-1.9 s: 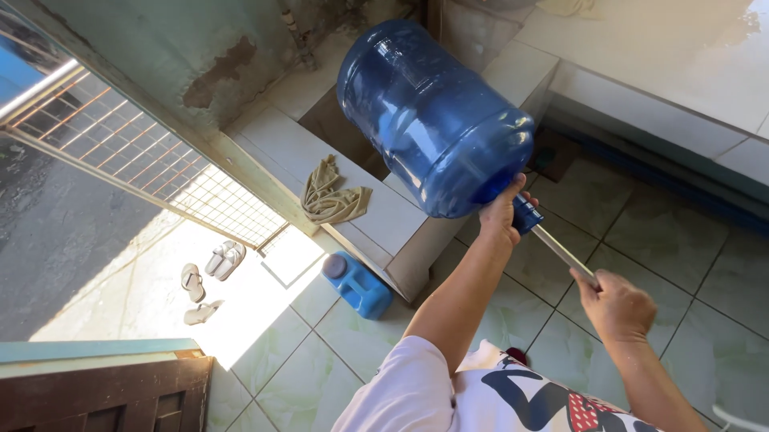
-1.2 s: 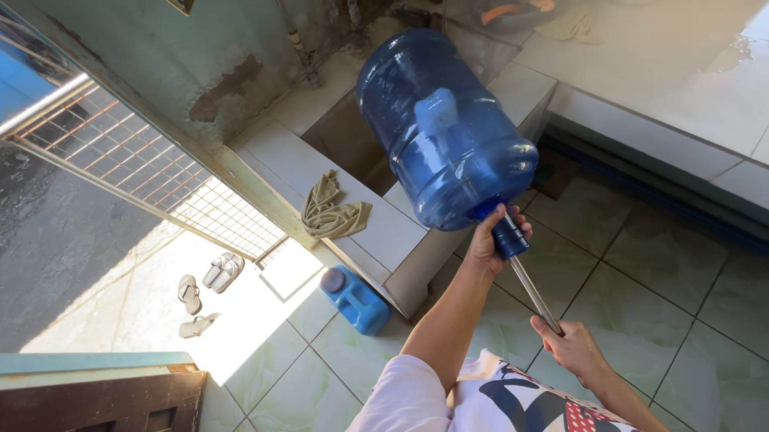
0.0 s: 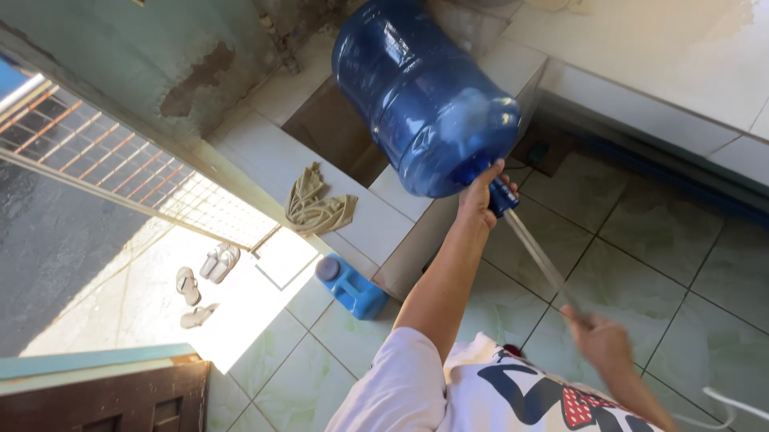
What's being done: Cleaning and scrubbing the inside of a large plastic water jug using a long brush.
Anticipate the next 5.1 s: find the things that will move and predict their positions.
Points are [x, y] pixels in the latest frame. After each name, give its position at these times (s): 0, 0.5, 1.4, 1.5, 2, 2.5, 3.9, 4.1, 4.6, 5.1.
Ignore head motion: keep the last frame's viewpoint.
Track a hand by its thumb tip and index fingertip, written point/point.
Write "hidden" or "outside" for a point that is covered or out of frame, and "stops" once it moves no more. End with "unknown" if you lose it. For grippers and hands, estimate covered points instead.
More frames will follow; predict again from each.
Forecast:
large blue plastic water jug: [424, 100] [414, 111] [419, 100] [418, 102] [415, 115] [414, 109] [395, 119] [398, 117] [395, 113] [401, 115]
long metal-handled bottle brush: [520, 230] [537, 227] [521, 232] [517, 234] [561, 228] [553, 229] [539, 218] [534, 220] [526, 219] [540, 216]
left hand: [502, 164]/[499, 168] [508, 156]/[500, 163] [492, 167]/[496, 172] [486, 169]/[493, 175] [500, 154]/[499, 162] [493, 150]/[496, 158] [477, 136]/[481, 148] [476, 136]/[482, 151] [461, 139]/[472, 152] [486, 138]/[488, 146]
right hand: [569, 314]/[587, 329] [611, 292]/[630, 308] [562, 322]/[568, 335] [554, 328]/[562, 347] [677, 309]/[699, 330] [645, 319]/[667, 334] [644, 305]/[674, 331] [623, 314]/[653, 338] [599, 325]/[623, 347] [619, 326]/[643, 349]

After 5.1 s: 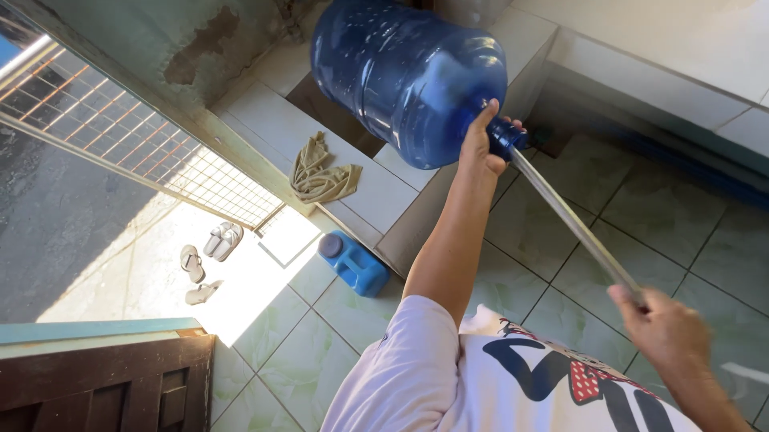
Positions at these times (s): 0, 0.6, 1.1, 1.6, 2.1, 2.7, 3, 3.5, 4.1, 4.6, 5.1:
large blue plastic water jug: [408, 82] [423, 83] [413, 84] [441, 92] [436, 82] [411, 74] [441, 18] [405, 10] [386, 13] [407, 26] [419, 38]
long metal-handled bottle brush: [543, 188] [524, 216] [513, 217] [524, 228] [534, 158] [472, 103] [490, 89] [438, 60] [323, 57] [361, 79] [380, 103]
left hand: [493, 107]/[495, 116] [500, 134]/[498, 139] [495, 148]/[496, 154] [518, 172]/[517, 177] [499, 103]/[516, 117] [448, 142]/[454, 125] [495, 67]/[481, 41] [475, 81]/[454, 44] [420, 110]/[419, 55] [432, 116]/[431, 75] [447, 137]/[443, 94]
right hand: [616, 297]/[638, 320] [570, 312]/[586, 332] [545, 288]/[560, 312] [550, 291]/[563, 307] [555, 181]/[567, 153] [463, 93]/[471, 125] [443, 67]/[461, 81] [426, 65]/[457, 33] [316, 43]/[357, 92] [350, 36]/[383, 100] [381, 71]/[403, 125]

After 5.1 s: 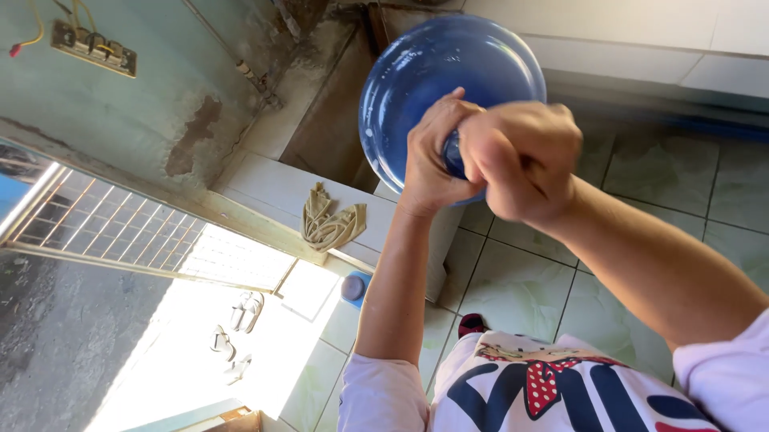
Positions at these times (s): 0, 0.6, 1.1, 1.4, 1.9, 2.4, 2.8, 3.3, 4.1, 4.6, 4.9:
large blue plastic water jug: [447, 82] [447, 96] [453, 104] [447, 108] [440, 95] [433, 86] [432, 78] [429, 79] [426, 64] [421, 54] [424, 48]
long metal-handled bottle brush: [461, 154] [488, 173] [504, 179] [473, 195] [451, 178] [428, 159] [448, 149] [459, 139] [431, 135] [417, 127] [433, 130]
left hand: [495, 163]/[483, 126] [511, 175]/[496, 138] [539, 183]/[529, 143] [518, 194]/[520, 152] [493, 187]/[489, 149] [482, 169]/[472, 136] [482, 163]/[468, 137] [473, 157]/[464, 131] [472, 141]/[463, 105] [463, 132]/[455, 98] [459, 119]/[447, 109]
right hand: [469, 126]/[479, 167] [468, 175]/[496, 199] [584, 150]/[566, 198] [492, 204]/[505, 224] [482, 174]/[485, 208] [449, 156]/[458, 185] [439, 101]/[453, 159] [438, 90]/[452, 153] [457, 126]/[462, 161] [422, 93]/[438, 137] [382, 91]/[400, 124]

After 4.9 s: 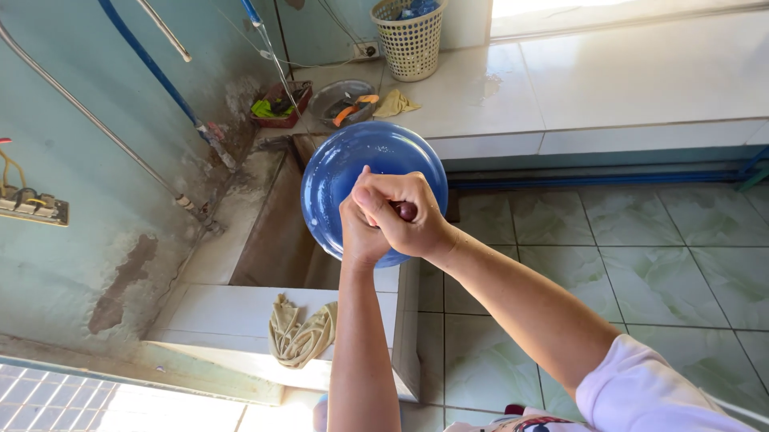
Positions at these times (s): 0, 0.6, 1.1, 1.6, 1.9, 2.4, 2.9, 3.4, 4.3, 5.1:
long metal-handled bottle brush: [401, 210] [404, 210] [405, 210] [408, 211] [392, 215] [394, 213] [380, 210] [375, 212] hidden hidden
left hand: [408, 206]/[396, 201] [419, 217]/[408, 199] [421, 216]/[411, 188] [419, 214]/[407, 192] [419, 212]/[405, 192] [420, 214]/[406, 189] [411, 206]/[399, 191] [410, 207]/[393, 193] [411, 209]/[399, 198] [411, 210]/[399, 200]
right hand: [358, 190]/[373, 213] [382, 180]/[402, 213] [394, 178]/[411, 212] [390, 190]/[404, 219] [399, 191]/[406, 216] [410, 188]/[410, 215] [399, 198]/[393, 224] [385, 205]/[387, 235] stops

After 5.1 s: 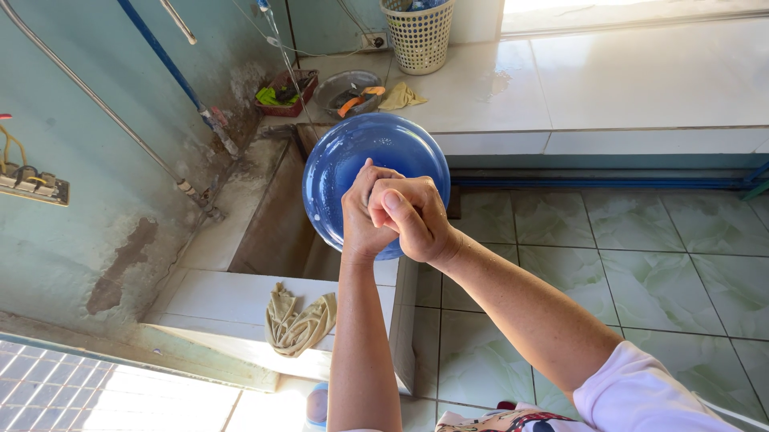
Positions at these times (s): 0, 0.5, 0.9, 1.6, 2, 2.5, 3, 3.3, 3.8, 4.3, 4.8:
large blue plastic water jug: [371, 156] [372, 156] [370, 157] [374, 162] [364, 185] [345, 243] [312, 277] [308, 262] [297, 257] [295, 254] [296, 265]
long metal-handled bottle brush: hidden hidden [391, 208] [391, 224] [392, 232] [377, 310] [338, 363] [313, 358] [267, 348] [281, 334] [264, 361]
left hand: [413, 197]/[400, 187] [412, 197]/[400, 186] [417, 202]/[404, 184] [418, 214]/[406, 200] [425, 240]/[416, 216] [411, 303]/[400, 280] [384, 340]/[371, 315] [371, 324]/[357, 304] [348, 319]/[339, 292] [339, 313]/[325, 294] [339, 327]/[326, 304]
right hand: [386, 192]/[388, 224] [384, 195]/[388, 225] [395, 167]/[396, 207] [379, 199]/[383, 224] [409, 227]/[407, 249] [394, 297]/[390, 317] [363, 346]/[353, 344] [306, 338]/[298, 341] [272, 334]/[283, 339] [275, 307]/[288, 334] [270, 345]/[293, 361]

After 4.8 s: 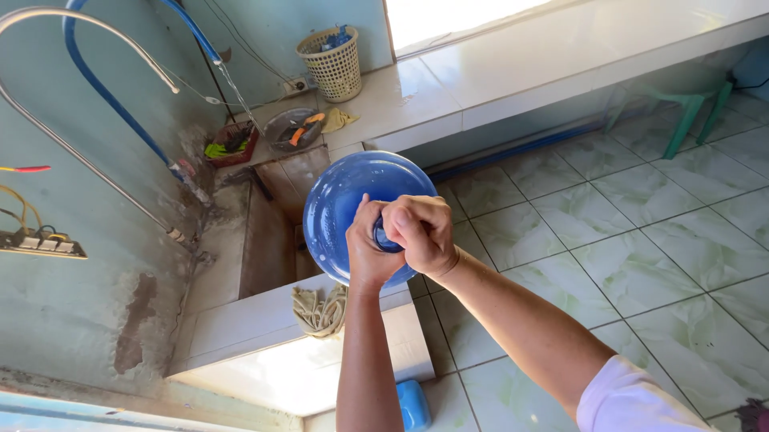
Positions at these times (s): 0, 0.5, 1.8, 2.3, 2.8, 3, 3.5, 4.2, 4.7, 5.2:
large blue plastic water jug: [365, 192] [360, 194] [360, 194] [358, 193] [362, 191] [363, 190] [360, 196] [349, 193] [349, 199] [362, 196]
long metal-handled bottle brush: [389, 233] [394, 236] [393, 241] [398, 247] [387, 233] [385, 234] [377, 240] [379, 233] [368, 239] [381, 238]
left hand: [413, 228]/[397, 214] [408, 232]/[388, 224] [400, 229]/[388, 231] [402, 228]/[392, 222] [415, 232]/[396, 217] [411, 229]/[395, 214] [406, 232]/[389, 219] [398, 229]/[380, 220] [394, 232]/[380, 223] [406, 234]/[397, 223]
right hand: [398, 207]/[406, 233] [371, 211]/[383, 241] [356, 222]/[367, 248] [362, 231]/[371, 256] [392, 204]/[398, 234] [394, 217]/[401, 241] [377, 208]/[386, 237] [355, 210]/[368, 239] [367, 240]/[376, 257] [380, 243]/[388, 259]

